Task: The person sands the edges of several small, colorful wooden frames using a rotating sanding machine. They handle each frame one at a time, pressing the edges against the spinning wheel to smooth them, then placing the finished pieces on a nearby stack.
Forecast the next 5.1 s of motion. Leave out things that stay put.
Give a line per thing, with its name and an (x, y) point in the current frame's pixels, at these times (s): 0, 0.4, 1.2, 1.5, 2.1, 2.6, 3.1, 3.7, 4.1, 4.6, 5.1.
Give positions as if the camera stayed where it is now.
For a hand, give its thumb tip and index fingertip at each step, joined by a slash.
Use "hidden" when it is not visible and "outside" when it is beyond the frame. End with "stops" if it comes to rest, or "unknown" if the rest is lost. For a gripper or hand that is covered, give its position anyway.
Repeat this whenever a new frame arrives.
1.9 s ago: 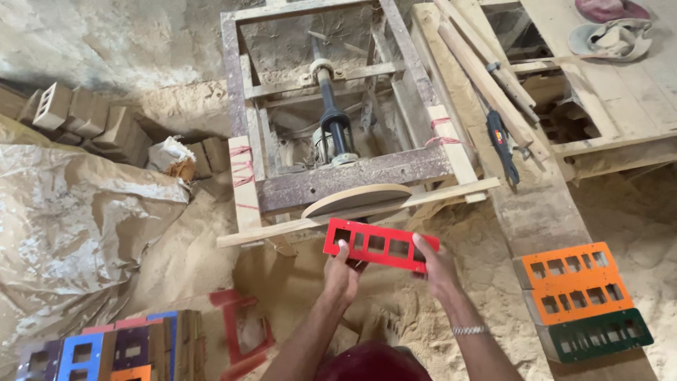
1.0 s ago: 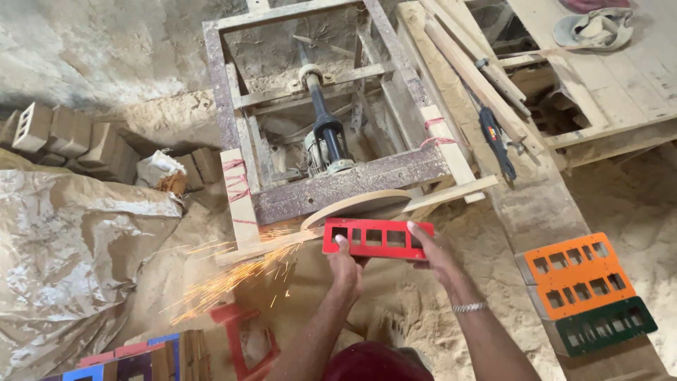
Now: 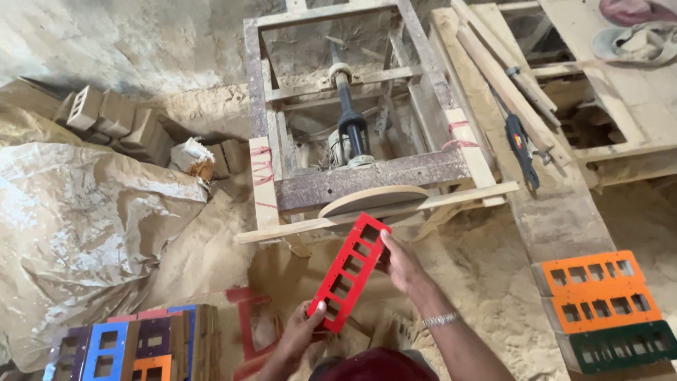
red-faced wooden frame: (349, 272) (357, 262) (356, 271) (379, 278) (353, 240) (351, 204) (424, 191) (663, 230) (616, 289) (617, 294) (618, 299)
blue-faced wooden frame: (106, 352) (106, 352) (106, 352) (106, 352) (106, 352) (106, 352) (106, 352) (106, 352) (106, 352) (106, 352) outside
left hand: (326, 299)/(333, 305) (338, 299)/(357, 294) (320, 300)/(305, 289) (332, 317)/(334, 311) (316, 255)/(324, 256) (317, 216)/(324, 220) (392, 200)/(392, 198) (395, 283)/(396, 291) (350, 315)/(348, 323) (210, 364)/(197, 367) outside
right hand: (385, 232)/(371, 233) (372, 218)/(367, 228) (407, 256)/(386, 254) (439, 270)/(410, 257) (403, 232)/(387, 231) (392, 204)/(381, 209) (467, 186)/(450, 191) (596, 239)/(612, 241) (569, 257)/(584, 256) (470, 232)/(486, 223) (371, 297)/(373, 282)

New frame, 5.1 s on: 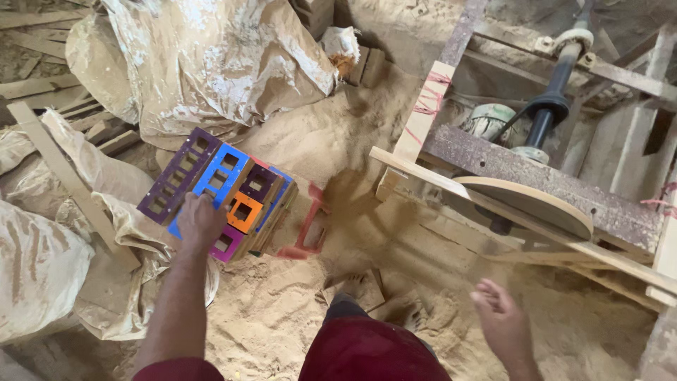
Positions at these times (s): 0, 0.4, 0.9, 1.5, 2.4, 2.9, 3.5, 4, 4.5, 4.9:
blue-faced wooden frame: (209, 193) (424, 279) (573, 339) (506, 212) (646, 281) (536, 330) (498, 270) (564, 290) (526, 332) (466, 224)
left hand: (223, 208)/(213, 207) (383, 256)/(390, 259) (450, 279)/(448, 281) (421, 196)/(422, 200) (577, 263)/(568, 264) (498, 290)/(505, 285) (463, 239)/(461, 252) (543, 265)/(538, 267) (486, 289)/(490, 280) (419, 210)/(415, 199)
right hand: (477, 297)/(484, 284) (415, 339)/(443, 284) (553, 354)/(525, 328) (522, 231)/(492, 240) outside/(664, 311) (559, 290)/(544, 283) (496, 244)/(468, 248) (574, 271)/(542, 271) (522, 298)/(528, 294) (509, 246)/(482, 257)

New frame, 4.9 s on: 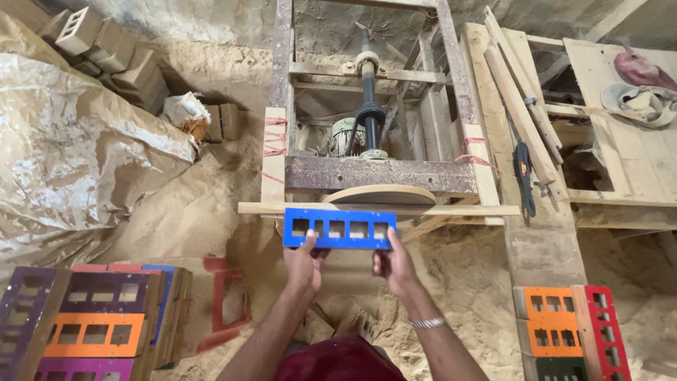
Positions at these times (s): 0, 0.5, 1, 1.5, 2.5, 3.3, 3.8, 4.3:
blue-faced wooden frame: (340, 229) (344, 218) (428, 221) (458, 273) (378, 257) (456, 294) (416, 249) (392, 256)
left hand: (312, 233)/(306, 225) (317, 222)/(314, 219) (404, 225)/(387, 235) (415, 287)/(390, 260) (368, 227)/(370, 237) (439, 260)/(436, 252) (383, 237)/(385, 232) (363, 220)/(377, 229)
right hand: (391, 228)/(378, 247) (397, 215)/(387, 234) (482, 212)/(475, 233) (476, 273)/(484, 261) (391, 222)/(376, 234) (454, 252)/(441, 259) (467, 249)/(447, 252) (438, 275)/(408, 281)

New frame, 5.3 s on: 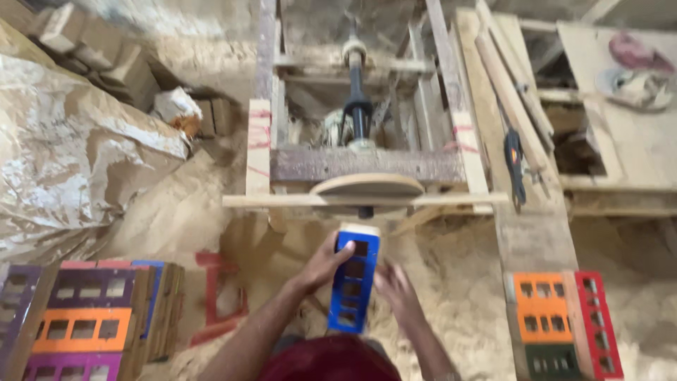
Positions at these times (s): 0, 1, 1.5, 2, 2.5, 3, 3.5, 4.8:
blue-faced wooden frame: (353, 279) (340, 250) (300, 229) (377, 242) (386, 219) (380, 227) (376, 216) (341, 252)
left hand: (352, 245)/(353, 238) (312, 275)/(330, 277) (261, 229)/(264, 234) (339, 232)/(342, 226) (348, 223)/(350, 216) (345, 210)/(355, 209) (340, 211)/(344, 209) (316, 275)/(331, 278)
right hand: (380, 277)/(382, 261) (360, 202)/(355, 214) (352, 228)/(345, 232) (414, 243)/(406, 248) (425, 223)/(419, 229) (418, 218)/(412, 225) (416, 205)/(410, 214) (363, 206)/(360, 215)

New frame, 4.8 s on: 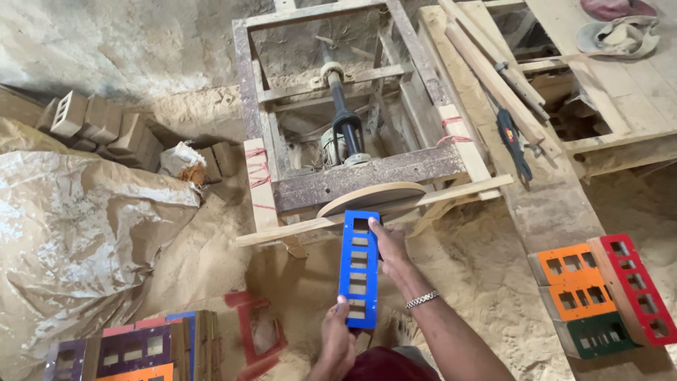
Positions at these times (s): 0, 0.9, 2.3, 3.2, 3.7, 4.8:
blue-faced wooden frame: (359, 269) (343, 264) (663, 329) (648, 299) hidden (617, 282)
dark purple-faced wooden frame: (65, 362) (65, 362) (65, 362) (65, 362) (42, 349) (323, 311)
left hand: (339, 297)/(355, 297) (305, 285)/(305, 279) (505, 269)/(503, 276) (326, 324)/(309, 312) (99, 362)/(58, 360) (329, 310)/(332, 313)
right hand: (370, 218)/(369, 229) (383, 238)/(369, 245) (540, 328)/(556, 307) (545, 282)/(575, 278) (389, 329)/(388, 306) (356, 333)/(358, 298)

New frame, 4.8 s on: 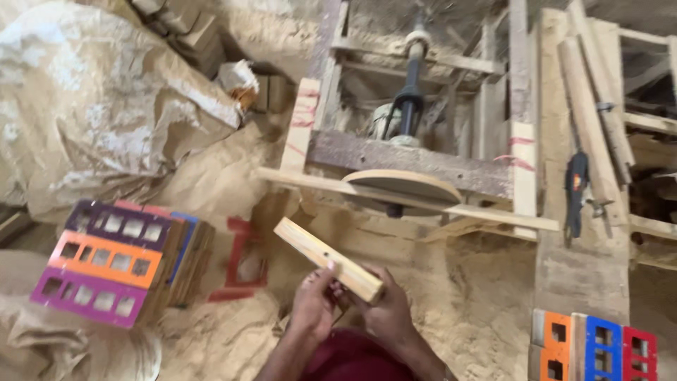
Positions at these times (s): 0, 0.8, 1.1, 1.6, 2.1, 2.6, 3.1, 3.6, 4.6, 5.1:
dark purple-faced wooden frame: (328, 260) (365, 193) (352, 187) (435, 203) (489, 220) (434, 276) (384, 252) (413, 242) (451, 295) (363, 211)
left hand: (330, 263)/(332, 267) (335, 194)/(335, 195) (322, 190)/(323, 191) (404, 207)/(397, 210) (448, 222)/(447, 226) (388, 292)/(375, 232) (374, 224)/(386, 234) (402, 219)/(407, 229) (423, 268)/(420, 253) (336, 211)/(330, 201)
right hand: (346, 294)/(361, 264) (417, 204)/(397, 213) (402, 194)/(388, 206) (488, 213)/(471, 224) (553, 230)/(524, 234) (457, 292)/(470, 273) (402, 237)/(379, 243) (428, 227)/(408, 238) (455, 272)/(442, 278) (417, 221)/(398, 236)

